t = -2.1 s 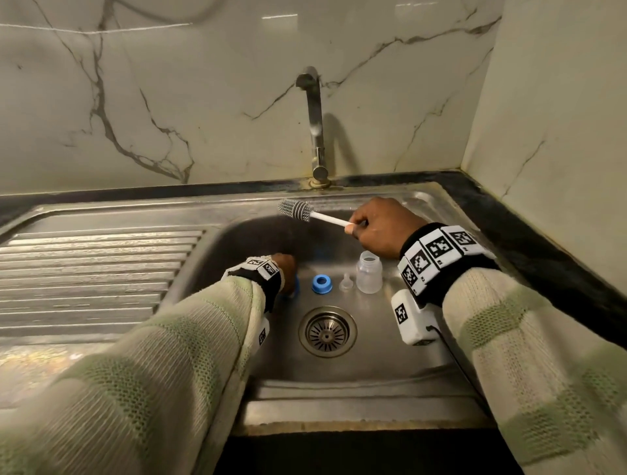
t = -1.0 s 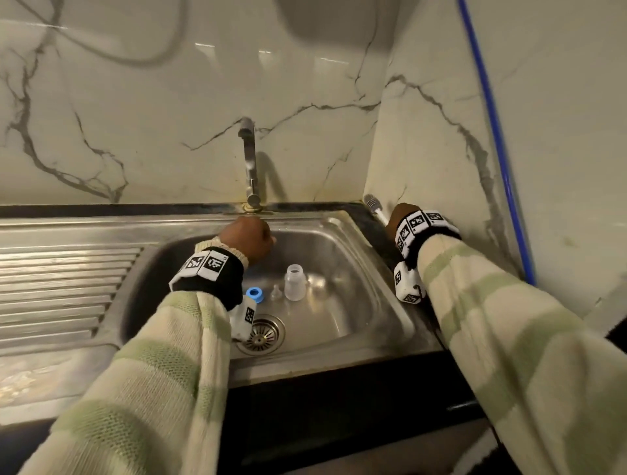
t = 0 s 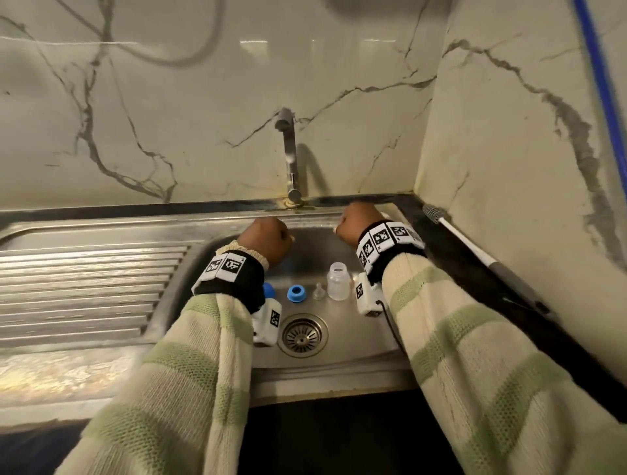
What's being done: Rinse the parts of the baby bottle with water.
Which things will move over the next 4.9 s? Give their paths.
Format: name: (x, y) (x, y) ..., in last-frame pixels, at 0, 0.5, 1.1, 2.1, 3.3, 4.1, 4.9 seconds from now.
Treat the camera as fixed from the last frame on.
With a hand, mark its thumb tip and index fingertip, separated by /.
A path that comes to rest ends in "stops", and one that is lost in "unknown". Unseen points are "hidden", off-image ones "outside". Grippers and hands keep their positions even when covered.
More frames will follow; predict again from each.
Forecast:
clear plastic baby bottle: (338, 282) (334, 283) (316, 242) (291, 235) (291, 234) (284, 224) (286, 219)
left hand: (290, 236)/(286, 243) (288, 252)/(283, 262) (280, 246)/(272, 248) (295, 177)/(294, 178) (280, 182)/(277, 185) (276, 230)/(271, 221) (277, 224)/(280, 216)
right hand: (338, 233)/(345, 236) (331, 286)/(336, 274) (307, 243)/(314, 222) (283, 233)/(291, 215) (281, 232)/(294, 213) (283, 217)/(288, 209) (284, 214)/(291, 214)

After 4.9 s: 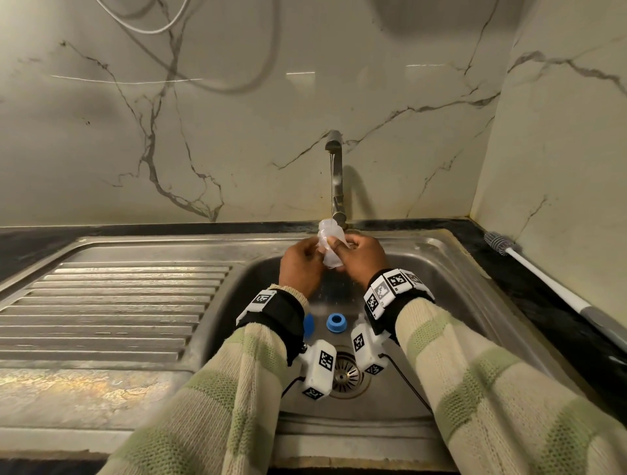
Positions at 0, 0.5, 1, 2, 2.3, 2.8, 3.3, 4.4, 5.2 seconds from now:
clear plastic baby bottle: (331, 243) (332, 246) (338, 244) (333, 260) (337, 272) (334, 258) (339, 264) (345, 268) (348, 322)
left hand: (321, 247)/(324, 239) (324, 262)/(319, 250) (332, 259)/(323, 238) (321, 266)/(327, 264) (321, 270)/(327, 268) (322, 262)/(322, 256) (323, 262)/(323, 247) (313, 270)/(316, 281) (318, 277)/(315, 282)
right hand: (329, 237)/(336, 238) (328, 263)/(337, 240) (334, 262)/(337, 228) (326, 271)/(336, 243) (324, 280)/(335, 256) (334, 279)/(334, 245) (330, 269)/(340, 254) (336, 278)/(346, 258) (343, 329)/(355, 309)

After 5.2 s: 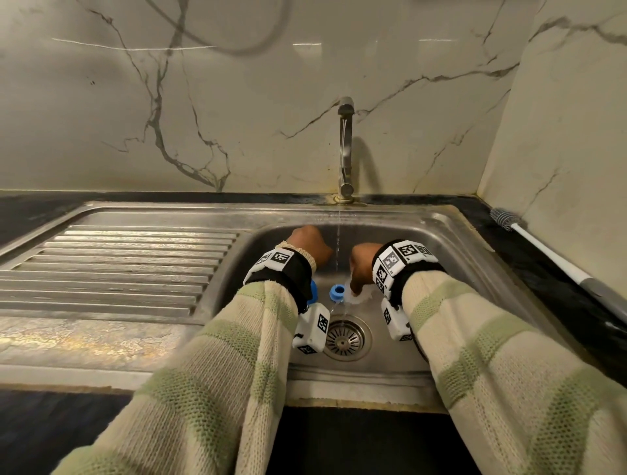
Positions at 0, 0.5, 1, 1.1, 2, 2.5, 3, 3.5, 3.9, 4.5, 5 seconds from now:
clear plastic baby bottle: (352, 290) (358, 267) (341, 239) (323, 217) (152, 200) stops
clear bottle nipple: (363, 294) (363, 294) (363, 294) (363, 294) (363, 294) (363, 294) (363, 294) (363, 294) (359, 294) (334, 234) (340, 224)
left hand: (323, 246)/(320, 251) (330, 248)/(326, 252) (349, 254)/(341, 229) (331, 222)/(312, 197) (156, 202)/(143, 191) (163, 197)/(127, 167) (278, 200)/(267, 184) (328, 252)/(323, 252) (327, 256)/(320, 259) (332, 243)/(333, 244) (334, 235)/(336, 222)
right hand: (347, 295)/(359, 278) (356, 272)/(361, 253) (334, 225)/(345, 221) (327, 212)/(336, 209) (267, 266)/(280, 267) (265, 265)/(277, 265) (304, 250)/(315, 252) (360, 286)/(370, 283) (362, 296)/(370, 291) (343, 244)/(333, 231) (341, 237)/(340, 231)

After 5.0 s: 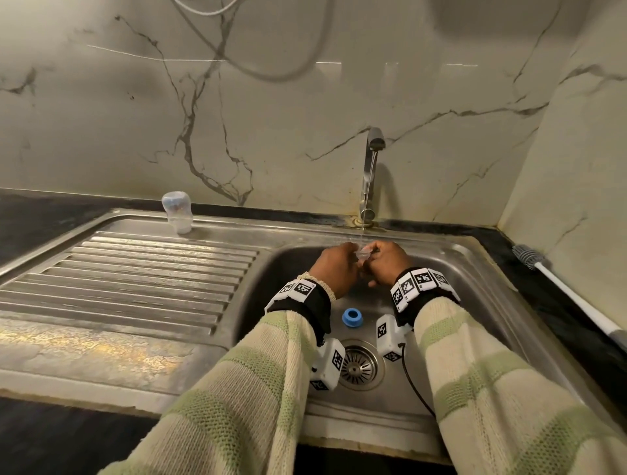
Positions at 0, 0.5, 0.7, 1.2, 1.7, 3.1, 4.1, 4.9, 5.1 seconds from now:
clear bottle nipple: (363, 254) (356, 255) (360, 260) (362, 259) (340, 281) (340, 255) hidden hidden hidden
left hand: (355, 262)/(357, 249) (351, 262)/(352, 259) (350, 266)/(353, 269) (362, 271)/(358, 247) (335, 272)/(326, 264) (330, 248)/(334, 245) (326, 285)/(320, 279) (281, 227)/(279, 223) (231, 215)/(223, 209)
right hand: (361, 264)/(361, 257) (355, 250)/(359, 247) (361, 265)/(356, 253) (360, 259)/(364, 273) (355, 286)/(366, 296) (347, 295)/(362, 295) (348, 299)/(356, 302) (320, 290)/(327, 296) (300, 284)/(309, 292)

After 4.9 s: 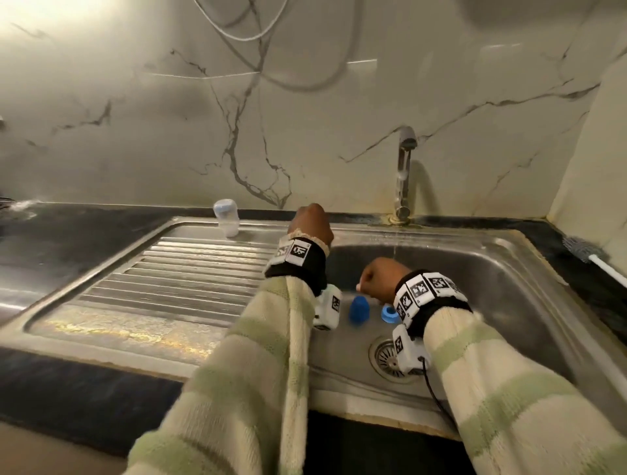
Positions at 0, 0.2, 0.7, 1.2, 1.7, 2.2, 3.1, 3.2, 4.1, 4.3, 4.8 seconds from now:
blue screw ring: (390, 313) (390, 313) (390, 313) (390, 313) (390, 313) (389, 312) (403, 308) (406, 308) (398, 258) (397, 255) (402, 243)
left hand: (319, 227)/(316, 223) (272, 218)/(265, 213) (254, 225)/(250, 220) (254, 226)/(249, 216) (354, 234)/(346, 233) (358, 279)/(351, 277) (361, 278)/(354, 278) (365, 275)/(358, 273) (385, 267)/(391, 265) (389, 263)/(395, 253) (389, 266)/(395, 243)
right hand: (358, 285)/(364, 291) (338, 280)/(346, 287) (337, 289)/(345, 296) (341, 293)/(350, 299) (410, 308)/(423, 308) (392, 318)/(398, 310) (387, 305)/(407, 306) (390, 295)/(408, 301) (391, 267)/(399, 252) (391, 263)/(395, 247) (397, 250)/(402, 236)

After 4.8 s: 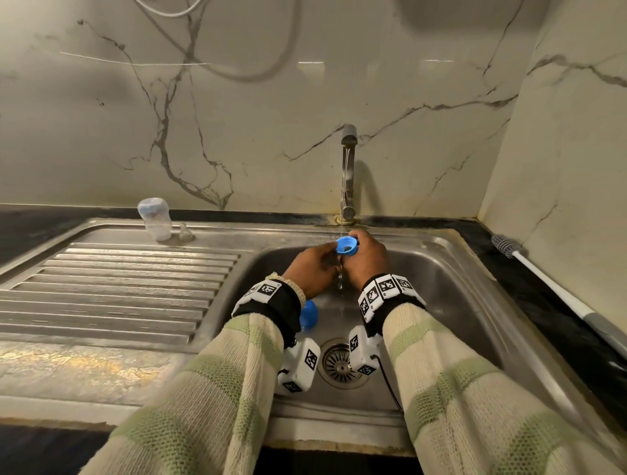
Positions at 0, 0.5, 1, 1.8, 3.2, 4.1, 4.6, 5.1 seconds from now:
blue screw ring: (347, 245) (329, 241) (337, 260) (334, 241) (339, 255) (338, 269) (355, 288) (352, 269)
left hand: (334, 269)/(340, 244) (325, 253)/(325, 231) (328, 261)/(334, 267) (328, 255)/(329, 237) (337, 269)/(334, 246) (327, 269)/(334, 262) (323, 270)/(323, 278) (321, 272)/(323, 279)
right hand: (343, 252)/(347, 237) (327, 250)/(330, 245) (336, 263)/(344, 273) (330, 251)/(340, 244) (348, 248)/(343, 243) (332, 277)/(337, 270) (349, 293)/(365, 286) (340, 285)/(358, 281)

